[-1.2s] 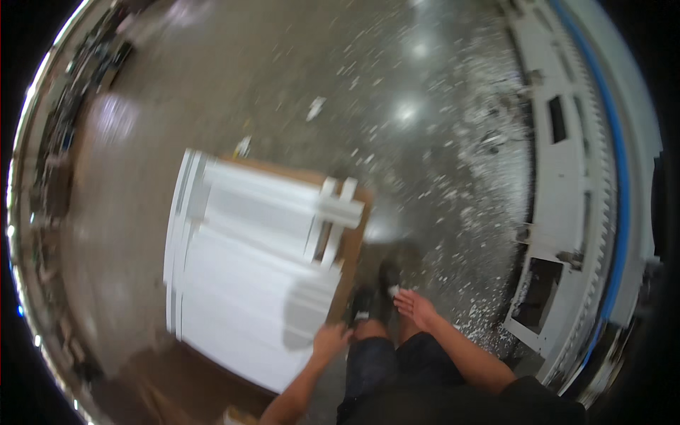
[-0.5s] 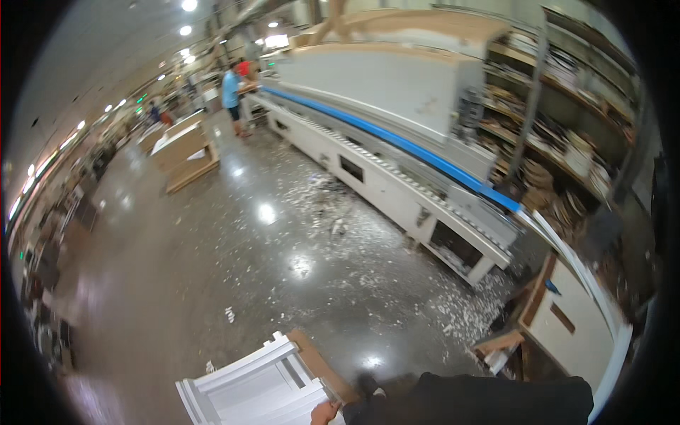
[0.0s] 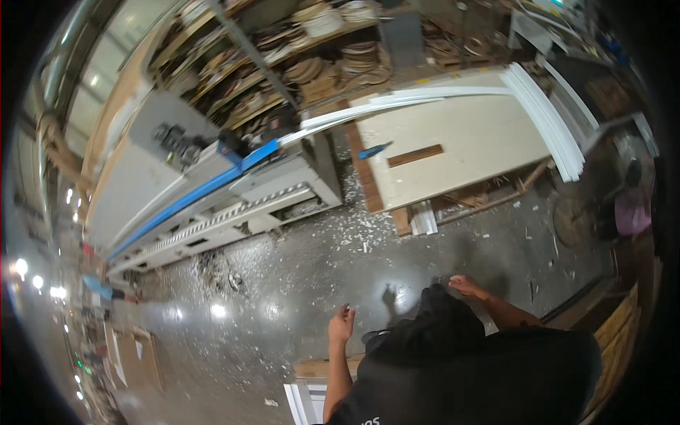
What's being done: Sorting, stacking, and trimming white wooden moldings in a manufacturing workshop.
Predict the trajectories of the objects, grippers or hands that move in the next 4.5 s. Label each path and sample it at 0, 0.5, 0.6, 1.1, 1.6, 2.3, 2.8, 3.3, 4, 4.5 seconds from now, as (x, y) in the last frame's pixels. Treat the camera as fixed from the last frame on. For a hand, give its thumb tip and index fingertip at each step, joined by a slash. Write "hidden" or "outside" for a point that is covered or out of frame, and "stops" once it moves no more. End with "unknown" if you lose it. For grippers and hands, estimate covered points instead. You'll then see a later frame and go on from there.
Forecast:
bunch of long white molding strips: (380, 104) (380, 104) (380, 104) (380, 104) (409, 72) (411, 94) (428, 111) (423, 64) (408, 46) (376, 153)
left hand: (353, 309)/(348, 304) (380, 279)/(375, 275) (383, 255)/(380, 252) (384, 192)/(381, 191) (431, 103)/(424, 89) (384, 117)/(378, 109) (396, 154)/(394, 135) (423, 125)/(417, 93) (436, 97)/(399, 83) (345, 177)/(347, 184)
right hand: (447, 284)/(448, 282) (462, 243)/(466, 237) (449, 215)/(456, 205) (455, 170)/(469, 164) (451, 176)/(466, 169) (444, 174)/(460, 169) (442, 162)/(454, 162) (454, 94)/(439, 94) (421, 79)/(422, 70) (422, 176)/(420, 165)

